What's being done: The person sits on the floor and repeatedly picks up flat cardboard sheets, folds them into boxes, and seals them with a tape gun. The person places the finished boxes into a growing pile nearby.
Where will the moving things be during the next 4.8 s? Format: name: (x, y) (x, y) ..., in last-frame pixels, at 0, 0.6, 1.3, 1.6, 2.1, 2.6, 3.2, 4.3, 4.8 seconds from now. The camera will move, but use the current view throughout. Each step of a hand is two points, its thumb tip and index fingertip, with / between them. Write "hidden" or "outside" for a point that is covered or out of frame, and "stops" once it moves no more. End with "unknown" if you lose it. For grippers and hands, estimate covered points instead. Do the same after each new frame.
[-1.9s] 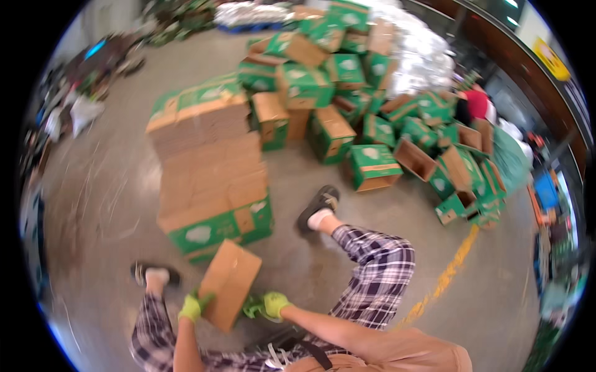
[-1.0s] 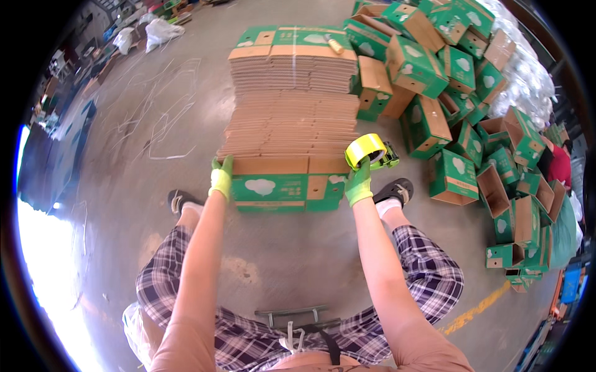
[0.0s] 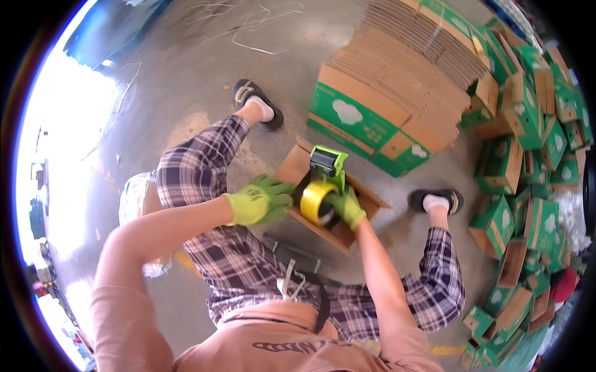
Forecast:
green tape gun with yellow roll: (322, 184) (361, 176) (270, 132) (298, 143) (382, 210) (318, 163) (329, 240) (563, 268) (422, 157)
green and brown cardboard box: (326, 197) (325, 188) (327, 191) (331, 195) (323, 188) (315, 207) (325, 184) (545, 252) (545, 252)
green and brown cardboard box: hidden hidden hidden hidden hidden hidden hidden (388, 137) (367, 128)
left hand: (280, 214)/(287, 204) (310, 165)/(302, 139) (324, 222)/(337, 194) (324, 218)/(335, 195) (320, 224)/(313, 209) (307, 219)/(303, 198) (304, 190)/(293, 155) (397, 233)/(422, 220) (311, 76)/(302, 73)
right hand: (322, 198)/(323, 184) (352, 185)/(366, 171) (275, 134)/(278, 126) (289, 138)/(299, 135) (380, 218)/(378, 211) (311, 142)/(316, 138) (322, 261)/(331, 237) (562, 254)/(564, 253) (419, 152)/(412, 146)

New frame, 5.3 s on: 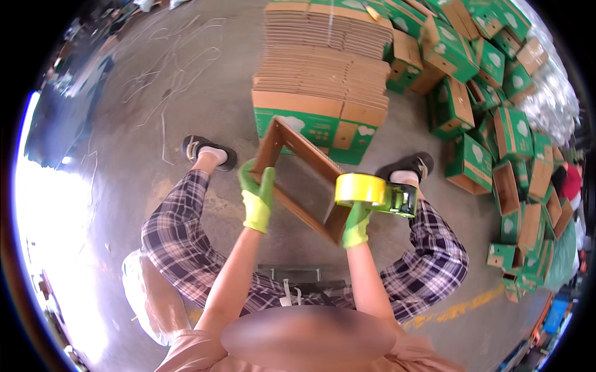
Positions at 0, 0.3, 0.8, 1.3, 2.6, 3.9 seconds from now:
green tape gun with yellow roll: (375, 194) (346, 202) (288, 211) (334, 204) (270, 175) (283, 180)
green and brown cardboard box: (303, 181) (297, 217) (304, 218) (290, 203) (299, 203) (283, 210)
left hand: (267, 169)/(258, 165) (247, 229)/(246, 225) (265, 240)/(269, 233) (280, 212)/(252, 191) (321, 226)/(322, 198) (303, 244)/(295, 218)
right hand: (357, 192)/(360, 186) (340, 210)/(343, 199) (297, 212)/(288, 200) (325, 194)/(323, 181) (263, 172)/(268, 167) (270, 174)/(276, 165)

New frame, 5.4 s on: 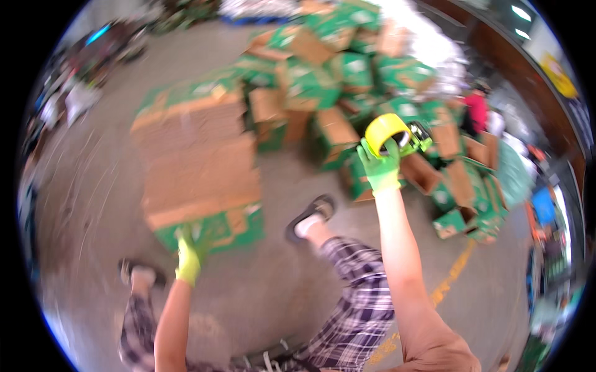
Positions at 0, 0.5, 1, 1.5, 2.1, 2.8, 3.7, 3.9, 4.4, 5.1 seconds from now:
green tape gun with yellow roll: (397, 137) (314, 205) (315, 259) (244, 309) (262, 234) (254, 289) (177, 276) (261, 249) (277, 283) (302, 279)
green and brown cardboard box: (210, 226) (222, 230) (223, 279) (233, 295) (232, 296) (220, 302) (215, 310) (218, 303) (215, 305) (195, 314)
left hand: (209, 234)/(196, 219) (169, 234)/(161, 234) (183, 280)/(175, 282) (216, 313)/(211, 312) (215, 299)/(181, 279) (249, 315)/(240, 294) (254, 317)/(244, 295) (252, 314)/(242, 293) (248, 311)/(241, 297) (252, 296)/(264, 296)
right hand: (392, 142)/(385, 136) (305, 206)/(300, 203) (294, 259)/(291, 253) (239, 305)/(238, 297) (254, 253)/(254, 247) (266, 299)/(257, 287) (181, 268)/(167, 255) (265, 270)/(260, 246) (280, 283)/(281, 273) (292, 286)/(289, 272)

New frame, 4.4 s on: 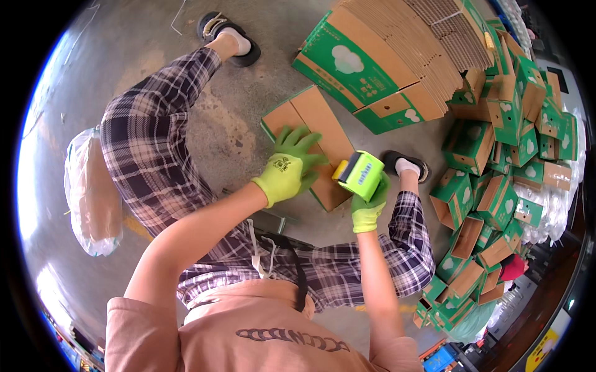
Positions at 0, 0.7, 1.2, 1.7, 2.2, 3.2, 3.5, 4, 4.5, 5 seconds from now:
green tape gun with yellow roll: (359, 174) (376, 193) (359, 167) (327, 144) (326, 144) (316, 106) (340, 159) (319, 195) (511, 239) (425, 123)
green and brown cardboard box: (312, 144) (306, 142) (306, 142) (306, 142) (318, 150) (321, 147) (314, 136) (405, 160) (564, 260) (564, 260)
left hand: (317, 173)/(326, 155) (357, 173)/(359, 182) (338, 142)/(335, 144) (259, 58)/(255, 44) (280, 115)/(294, 98) (316, 178)/(314, 156) (299, 165)/(296, 144) (339, 174)/(360, 147) (384, 99)/(394, 87) (314, 15)/(306, 6)
right hand: (360, 178)/(371, 171) (361, 187)/(374, 177) (360, 178)/(378, 163) (336, 168)/(331, 144) (346, 183)/(339, 160) (312, 92)/(320, 92) (349, 185)/(345, 166) (333, 185)/(334, 182) (512, 225)/(512, 222) (420, 116)/(415, 113)

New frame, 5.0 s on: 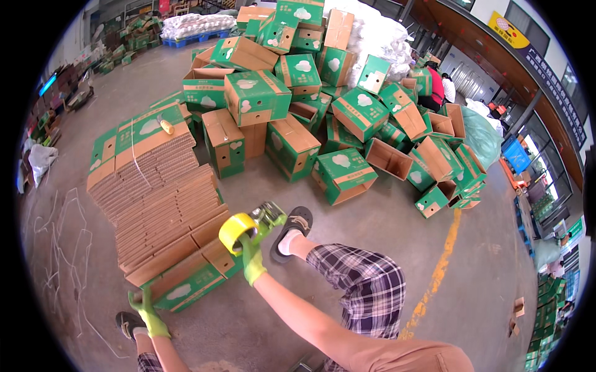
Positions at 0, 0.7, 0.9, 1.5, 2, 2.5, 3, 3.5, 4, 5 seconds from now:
green tape gun with yellow roll: (251, 226) (250, 319) (233, 314) (265, 312) (236, 308) (243, 307) (214, 318) (303, 315) (182, 304) (258, 339)
green and brown cardboard box: (191, 265) (237, 313) (245, 315) (234, 324) (229, 323) (227, 328) (227, 328) (228, 327) (220, 338) (220, 335)
left hand: (143, 289)/(135, 288) (221, 336)/(216, 333) (230, 351)/(224, 343) (220, 327)/(187, 312) (209, 314)/(188, 297) (212, 312)/(220, 310) (197, 316)/(190, 306) (190, 307)/(191, 304) (237, 356)/(215, 348) (211, 348)/(200, 336)
right hand: (242, 235)/(242, 231) (244, 309)/(239, 300) (238, 317)/(234, 310) (252, 306)/(247, 297) (259, 313)/(242, 307) (261, 313)/(246, 307) (234, 324)/(213, 317) (316, 314)/(304, 310) (181, 297)/(180, 293) (267, 342)/(263, 334)

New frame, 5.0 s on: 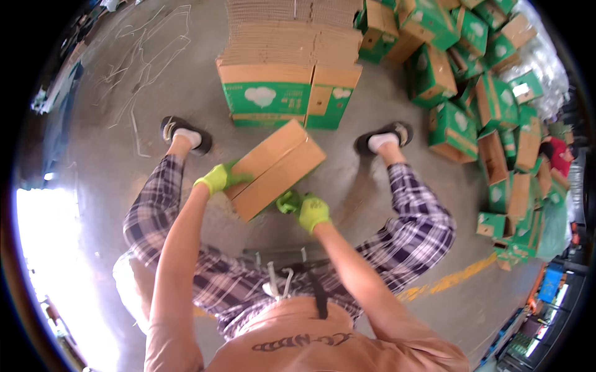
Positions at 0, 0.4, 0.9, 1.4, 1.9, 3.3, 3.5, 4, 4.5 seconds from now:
green tape gun with yellow roll: (292, 202) (302, 228) (296, 195) (564, 156) (416, 84) (266, 164) (279, 157) (305, 148) (317, 164)
green and brown cardboard box: (287, 95) (287, 95) (287, 95) (287, 95) (271, 92) (281, 175) (274, 173) stops
left hand: (247, 181)/(242, 165) (224, 156)/(222, 156) (228, 186)/(234, 178) (529, 111)/(531, 61) (218, 59)/(199, 57) (232, 195)/(233, 189) (235, 199)/(236, 184) (251, 157)/(239, 133) (247, 150)/(239, 134)
right hand: (297, 211)/(300, 201) (312, 236)/(311, 221) (299, 202)/(290, 195) (551, 142)/(546, 134) (415, 78)/(412, 75) (269, 176)/(271, 167) (274, 165)/(269, 154) (296, 163)/(301, 146) (315, 174)/(320, 151)

